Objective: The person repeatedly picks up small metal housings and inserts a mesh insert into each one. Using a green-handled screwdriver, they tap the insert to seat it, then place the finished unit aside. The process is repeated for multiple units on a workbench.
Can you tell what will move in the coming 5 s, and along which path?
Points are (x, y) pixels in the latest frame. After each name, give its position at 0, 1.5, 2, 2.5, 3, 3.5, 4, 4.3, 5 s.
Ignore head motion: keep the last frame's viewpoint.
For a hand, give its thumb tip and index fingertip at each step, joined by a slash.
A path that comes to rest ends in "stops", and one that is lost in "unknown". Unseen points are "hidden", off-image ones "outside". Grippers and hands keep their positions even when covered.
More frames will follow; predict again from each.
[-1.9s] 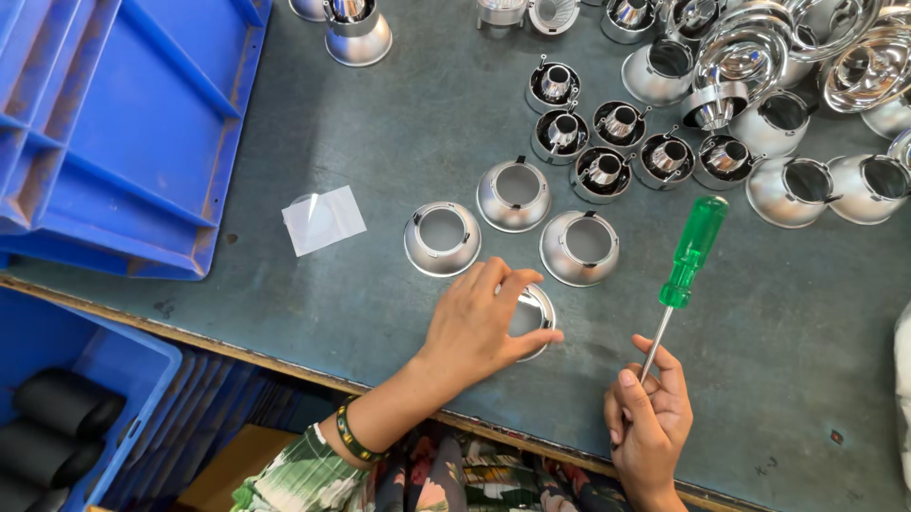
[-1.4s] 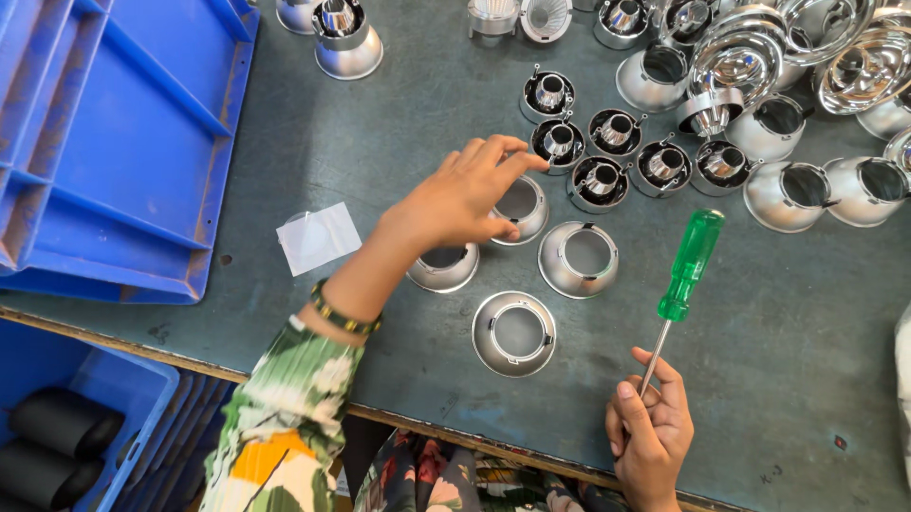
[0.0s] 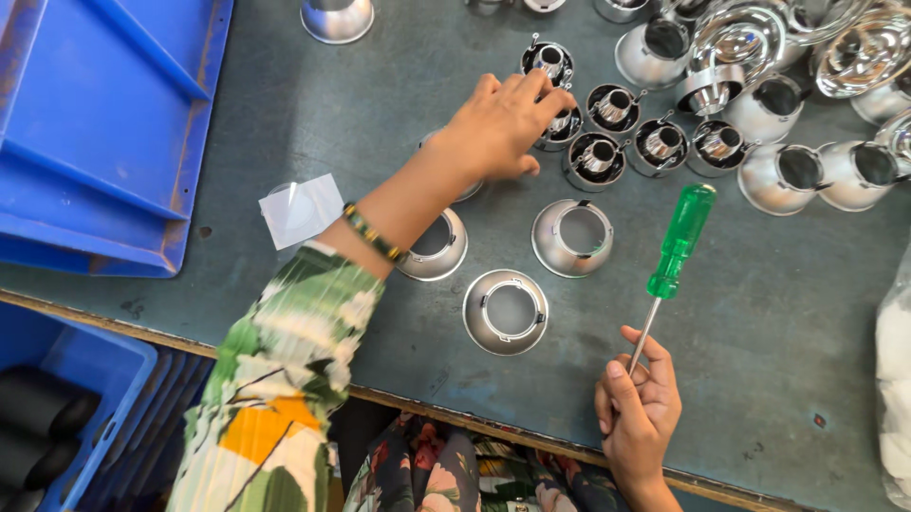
green-handled screwdriver: (668, 274) (548, 247) (553, 251) (554, 266) (654, 339) (747, 367) (637, 370) (598, 372) (716, 340)
silver cone housing: (505, 311) (522, 317) (535, 323) (537, 342) (546, 314) (538, 313) (529, 315) (518, 282) (533, 313)
chrome reflector insert: (557, 121) (520, 303) (522, 307) (530, 320) (540, 303) (535, 305) (531, 300) (516, 273) (533, 307)
left hand: (534, 172)/(564, 102) (530, 357)/(538, 263) (535, 356)/(552, 285) (535, 370)/(554, 298) (564, 353)/(552, 260) (561, 349)/(532, 258) (515, 341)/(548, 252) (547, 320)/(514, 221) (550, 354)/(526, 268)
right hand: (616, 366)/(624, 331) (542, 349)/(553, 282) (548, 354)/(568, 282) (560, 378)/(584, 294) (655, 438)/(662, 389) (714, 447)/(709, 407) (657, 423)/(667, 383) (627, 413)/(628, 375) (677, 426)/(676, 382)

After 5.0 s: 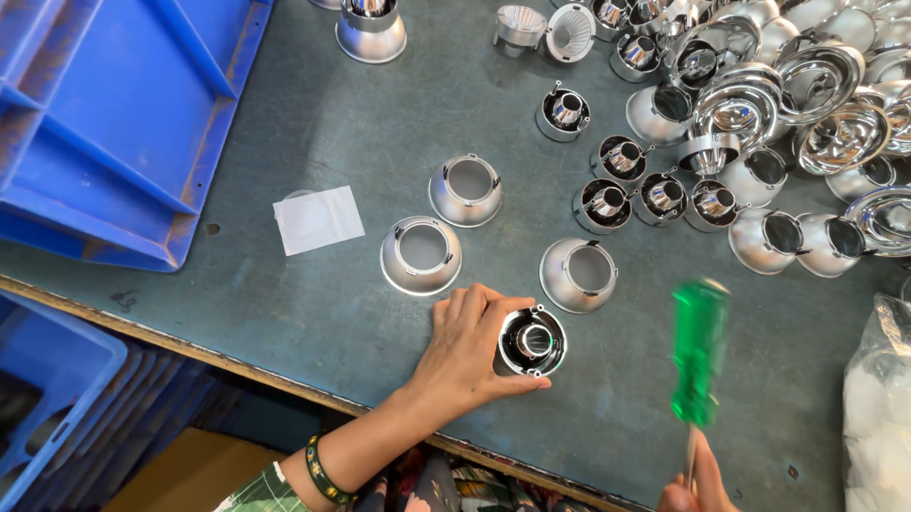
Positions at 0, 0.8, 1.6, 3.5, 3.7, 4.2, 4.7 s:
green-handled screwdriver: (695, 387) (587, 388) (647, 394) (597, 253) (601, 251) (692, 237) (699, 237)
silver cone housing: (531, 346) (530, 347) (504, 342) (371, 32) stops
silver cone housing: (465, 189) (465, 189) (465, 189) (465, 189) (465, 189) (503, 206) (512, 328)
chrome reflector insert: (534, 340) (533, 341) (517, 334) outside stops
left hand: (544, 389)/(528, 301) (543, 390)/(526, 302) (506, 379)/(500, 270) (466, 123)/(463, 61) (458, 188)/(449, 112) (487, 236)/(505, 167) (491, 365)/(520, 283)
right hand: (653, 469)/(655, 425) (605, 482)/(607, 441) (647, 452)/(635, 414) (587, 315)/(575, 284) (596, 322)/(585, 292) (677, 324)/(663, 289) (683, 316)/(666, 284)

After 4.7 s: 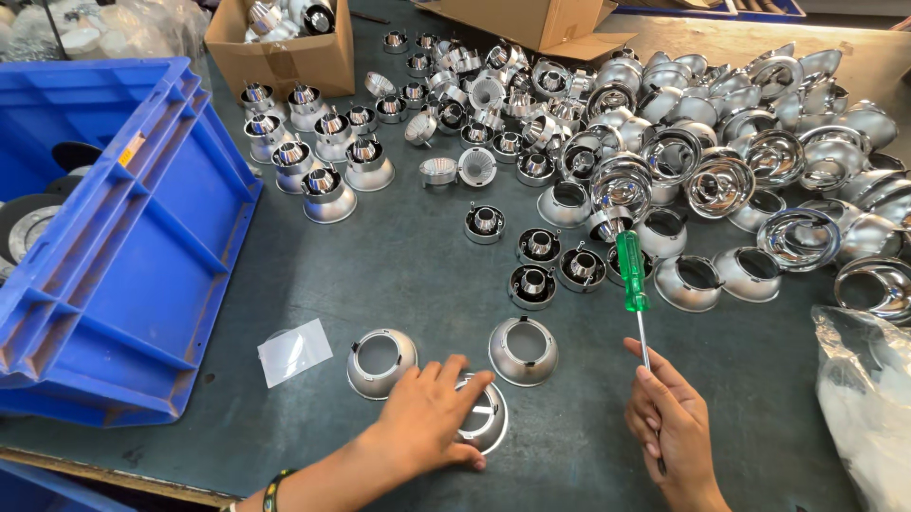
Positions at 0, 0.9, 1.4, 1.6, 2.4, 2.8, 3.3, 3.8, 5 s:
green-handled screwdriver: (635, 296) (610, 305) (558, 322) (553, 321) (544, 338) (531, 343) (525, 350) (515, 362) (508, 372)
chrome reflector insert: (484, 223) (495, 212) (465, 401) (473, 404) (427, 358) (390, 394) (466, 405) (483, 410) (486, 421)
left hand: (481, 463)/(490, 373) (520, 238)/(486, 180) (468, 445)/(475, 365) (474, 452)/(483, 367) (395, 340)/(434, 322) (371, 405)/(388, 356) (489, 451)/(470, 356) (499, 458)/(494, 370) (506, 471)/(497, 395)
right hand: (646, 372)/(626, 345) (625, 376)/(605, 364) (574, 408)/(572, 408) (567, 414)/(568, 408) (537, 436)/(549, 416) (555, 419)/(539, 407) (531, 453)/(534, 410) (539, 447)/(532, 422) (530, 463)/(523, 422)

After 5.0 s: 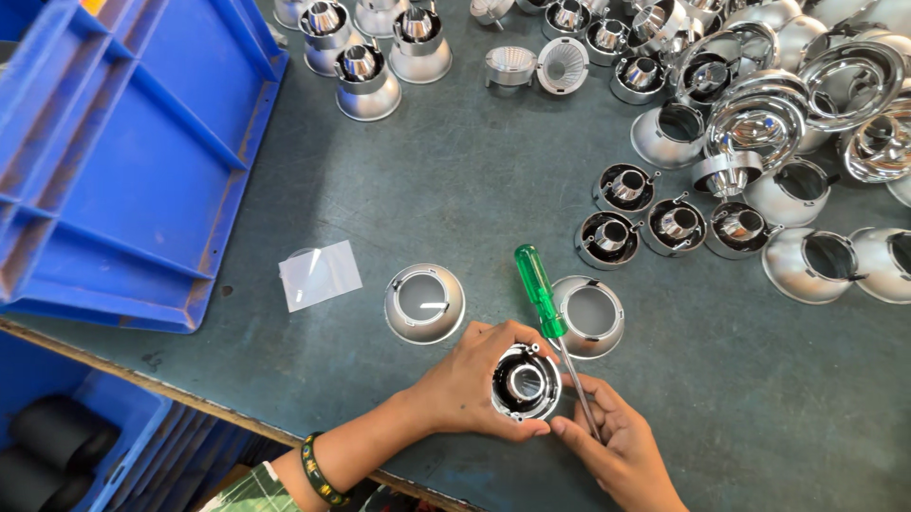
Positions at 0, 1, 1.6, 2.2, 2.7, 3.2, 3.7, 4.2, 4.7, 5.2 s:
green-handled screwdriver: (551, 321) (682, 388) (648, 393) (658, 409) (612, 386) (631, 398) (751, 456) (653, 422) (646, 401) (643, 393)
silver cone housing: (527, 387) (533, 382) (532, 381) (514, 388) (522, 380) (545, 408) (554, 407) (552, 405) (550, 404) (531, 389)
chrome reflector insert: (525, 383) (529, 379) (527, 379) (519, 380) (520, 380) (540, 404) (550, 404) (550, 403) (548, 401) (519, 391)
left hand: (537, 434)/(540, 352) (557, 429)/(520, 335) (558, 422)/(518, 331) (515, 419)/(529, 323) (556, 415)/(520, 310) (562, 454)/(547, 345) (573, 453)/(544, 359) (570, 449)/(541, 358) (570, 452)/(542, 357) (546, 445)/(523, 341)
right hand: (560, 420)/(558, 375) (653, 466)/(658, 413) (663, 486)/(658, 449) (674, 482)/(666, 441) (647, 461)/(632, 418) (692, 511)/(683, 461) outside/(702, 504) outside/(703, 487) outside/(678, 470) (670, 495)/(671, 453)

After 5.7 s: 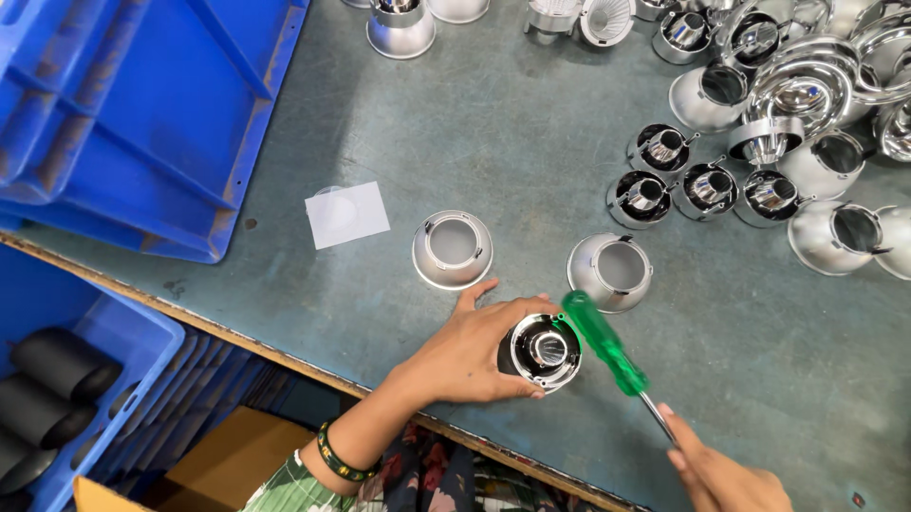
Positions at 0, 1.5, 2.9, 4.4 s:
green-handled screwdriver: (626, 373) (665, 305) (701, 305) (614, 290)
silver cone housing: (541, 354) (470, 60) stops
silver cone housing: (609, 272) (612, 274) (540, 342) (540, 342)
chrome reflector insert: (547, 348) (473, 22) stops
chrome reflector insert: (639, 199) (639, 199) (637, 197) (549, 331)
left hand: (540, 405)/(556, 310) (613, 306)/(645, 231) (613, 208)/(673, 178) (525, 375)/(583, 292)
right hand: (674, 457)/(671, 422) (644, 395)/(649, 352) (654, 393)/(663, 351) (578, 384)/(587, 339)

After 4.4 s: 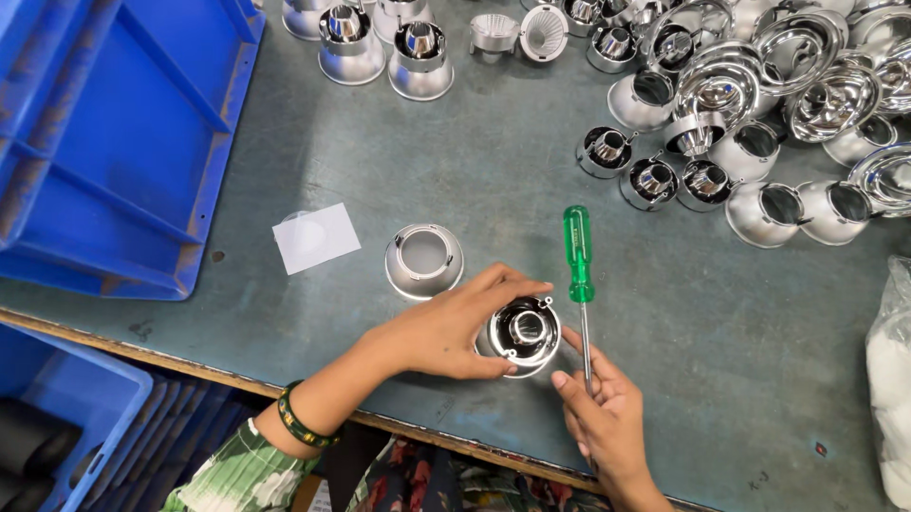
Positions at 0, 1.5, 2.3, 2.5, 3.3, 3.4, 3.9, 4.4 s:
green-handled screwdriver: (581, 284) (570, 299) (573, 308) (574, 302) (634, 384) (634, 378) (602, 389) (663, 427)
silver cone housing: (518, 341) (539, 364) (548, 373) (540, 358) (535, 361) (533, 361) (519, 325) (532, 334)
chrome reflector insert: (524, 329) (538, 358) (555, 377) (547, 355) (539, 358) (537, 357) (527, 305) (539, 331)
left hand: (506, 373)/(551, 287) (556, 412)/(566, 336) (564, 411)/(565, 340) (567, 401)/(565, 321) (576, 417)/(537, 313) (564, 420)/(540, 307) (552, 354)/(514, 266) (559, 381)/(534, 294)
right hand: (558, 379)/(562, 335) (579, 392)/(565, 359) (590, 396)/(577, 357) (609, 392)/(597, 348) (637, 490)/(644, 443) (642, 484)/(646, 436) (643, 482)/(635, 433) (689, 500)/(691, 451)

